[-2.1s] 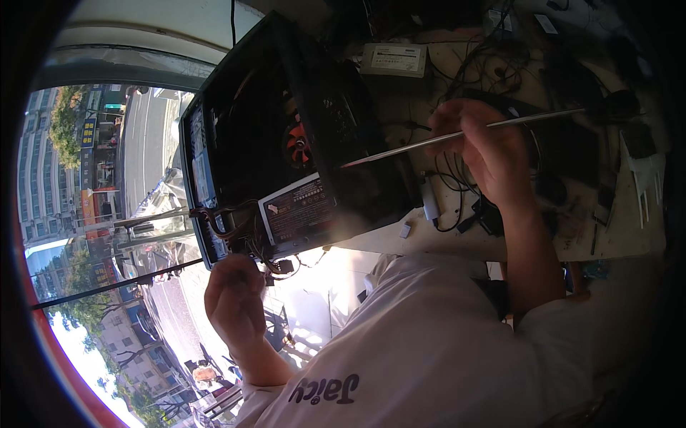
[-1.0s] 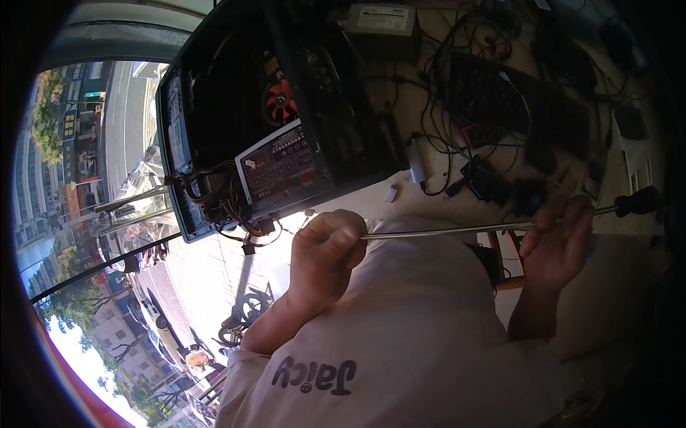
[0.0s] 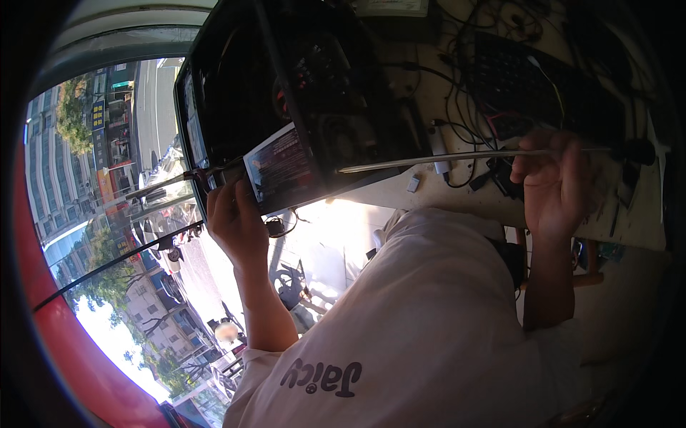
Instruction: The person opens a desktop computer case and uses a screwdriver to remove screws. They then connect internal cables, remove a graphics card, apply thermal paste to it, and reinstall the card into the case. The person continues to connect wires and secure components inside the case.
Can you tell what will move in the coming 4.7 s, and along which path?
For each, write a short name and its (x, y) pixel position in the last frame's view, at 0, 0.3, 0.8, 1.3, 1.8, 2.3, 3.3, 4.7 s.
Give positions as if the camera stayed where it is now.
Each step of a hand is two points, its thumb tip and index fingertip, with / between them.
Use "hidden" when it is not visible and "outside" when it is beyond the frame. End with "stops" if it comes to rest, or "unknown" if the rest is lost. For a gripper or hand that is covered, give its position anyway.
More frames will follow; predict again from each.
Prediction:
long screwdriver with black handle: (498, 154) (503, 156) (504, 118) (506, 122) (509, 124) (562, 203) (541, 247) (506, 150)
left hand: (238, 184)/(242, 179) (248, 179)/(250, 171) (260, 253)/(264, 231) (350, 238)/(363, 228) (348, 235)/(358, 240) (348, 240)/(360, 241) (380, 241)/(376, 236) (375, 201)/(384, 196)
right hand: (583, 148)/(551, 137) (581, 146)/(553, 135) (550, 101)/(524, 84) (547, 101)/(517, 98) (556, 105)/(527, 102) (592, 192)/(573, 185) (611, 247)/(582, 243) (531, 138)/(511, 139)

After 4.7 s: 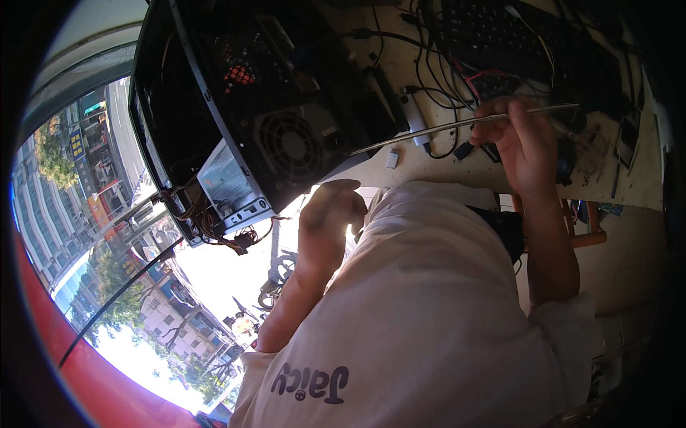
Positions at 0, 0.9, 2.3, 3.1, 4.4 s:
long screwdriver with black handle: (491, 118) (493, 86) (491, 83) (498, 91) (493, 118)
left hand: (347, 192)/(357, 184) (352, 207)/(360, 196) (344, 197)/(353, 195) (410, 141)/(408, 142) (411, 157)/(412, 143)
right hand: (521, 101)/(497, 104) (487, 71)/(468, 78) (459, 81)/(441, 86) (481, 88)/(451, 71) (631, 82)/(622, 72)

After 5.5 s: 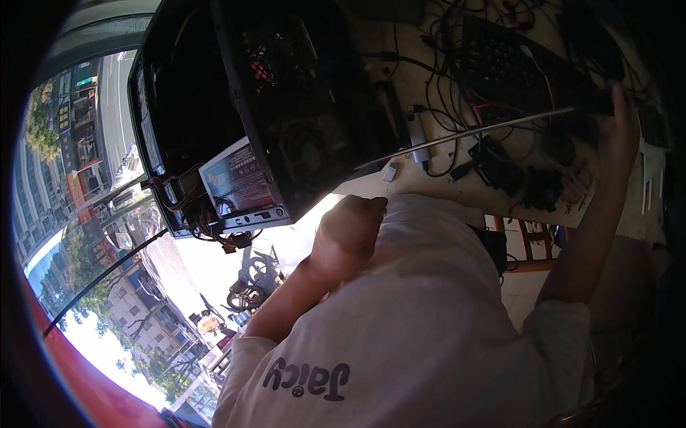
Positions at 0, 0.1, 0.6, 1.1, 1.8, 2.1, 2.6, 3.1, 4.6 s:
long screwdriver with black handle: (488, 127) (490, 127) (496, 132) (492, 125) (491, 121) (492, 126) (498, 129) (511, 187) (489, 111)
left hand: (375, 211)/(380, 203) (329, 241)/(336, 234) (193, 187)/(192, 176) (199, 181)/(197, 172) (204, 173)/(205, 154) (205, 172)/(210, 149) (191, 197)/(181, 180) (357, 209)/(367, 205) (198, 172)/(201, 158)
right hand: (620, 85)/(611, 75) (628, 96)/(614, 69) (632, 116)/(621, 88) (619, 97)/(615, 80) (624, 99)/(620, 72) (623, 100)/(618, 78) (528, 109)/(504, 113) (575, 175)/(553, 178) (512, 102)/(490, 99)

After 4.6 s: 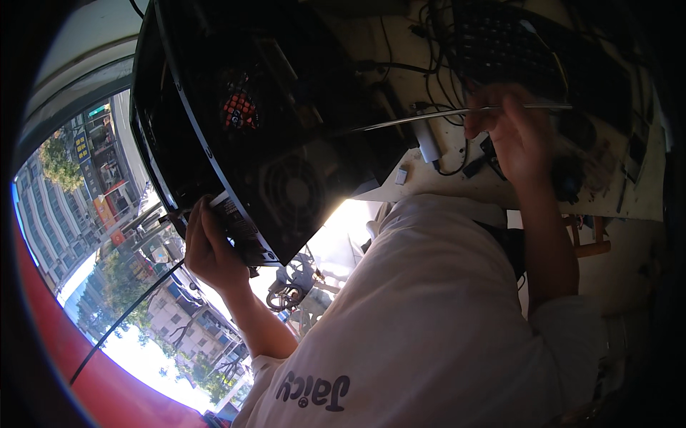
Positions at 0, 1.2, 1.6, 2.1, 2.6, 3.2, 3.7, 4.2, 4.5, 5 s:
long screwdriver with black handle: (490, 108) (476, 72) (445, 68) (449, 14) (544, 54) (497, 80) (485, 81) (475, 71) (480, 73) (469, 68)
right hand: (514, 95)/(489, 94) (456, 69)/(448, 76) (429, 82)/(434, 96) (446, 2)/(454, 6) (543, 42)/(522, 51) (533, 63)/(499, 63) (512, 60)/(482, 62) (484, 58)/(468, 55) (466, 68)/(448, 67) (452, 62)/(440, 67)

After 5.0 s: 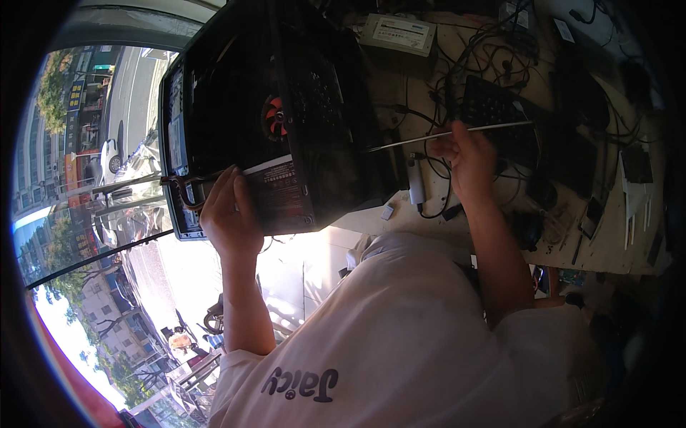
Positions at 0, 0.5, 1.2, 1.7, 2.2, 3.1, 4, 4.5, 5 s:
long screwdriver with black handle: (467, 131) (535, 148) hidden hidden hidden hidden hidden hidden hidden
multicolored 24-pin power cable with wide black connector: (191, 192) (191, 192) (197, 192) (208, 183) (226, 168) (195, 199) (177, 145) (204, 117) (207, 141)
yellow and black CPU power cable with small plug: hidden hidden hidden hidden hidden hidden (236, 265) (207, 262) (204, 175)
left hand: (235, 178)/(237, 167) (185, 233)/(179, 223) (195, 192)/(182, 167) (178, 220)/(158, 206) (255, 147)/(272, 138) (192, 237)/(201, 178) (158, 121)/(171, 119) (185, 100)/(197, 84) (194, 130)/(203, 106)
right hand: (457, 123)/(447, 126) (529, 135)/(535, 139) (321, 193)/(321, 183) (197, 198)/(191, 171) (215, 158)/(208, 128) (209, 217)/(197, 180) (243, 263)/(232, 258) (223, 267)/(220, 252) (218, 176)/(200, 174)

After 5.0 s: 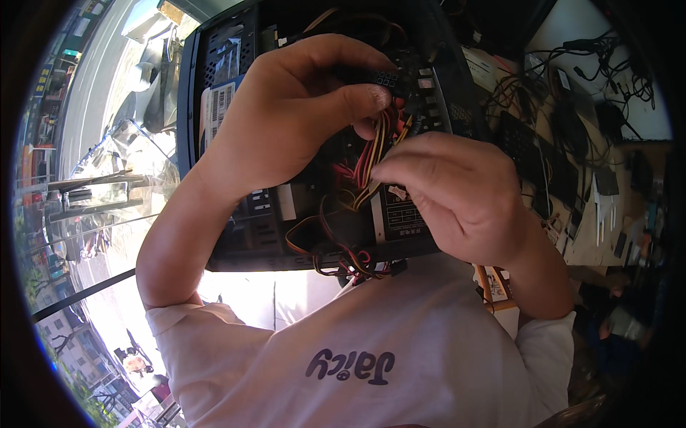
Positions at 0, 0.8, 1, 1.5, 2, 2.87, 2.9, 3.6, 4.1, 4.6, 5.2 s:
multicolored 24-pin power cable with wide black connector: (383, 118) (350, 80) (345, 74) (363, 77) (451, 135) (337, 99) (336, 98) (310, 111) stops
yellow and black CPU power cable with small plug: (386, 166) (372, 125) (353, 156) (286, 267) (300, 246) stops
left hand: (374, 95)/(382, 68) (339, 195)/(347, 149) (334, 187)/(338, 141) (282, 236)/(290, 238) (308, 183)/(314, 168) (328, 191)/(327, 184) (327, 192)/(327, 186) (318, 197)/(314, 185) (322, 192)/(316, 180) (322, 194)/(316, 180) (321, 188)/(319, 185)
right hand: (406, 172)/(384, 163) (344, 59)/(346, 70) (338, 53)/(339, 53) (365, 56)/(350, 36) (460, 114)/(436, 102) (365, 85)/(341, 65) (361, 84)/(341, 66) (354, 104)/(348, 100) (356, 107)/(353, 103) (349, 107)/(349, 101) (343, 102)/(343, 101)

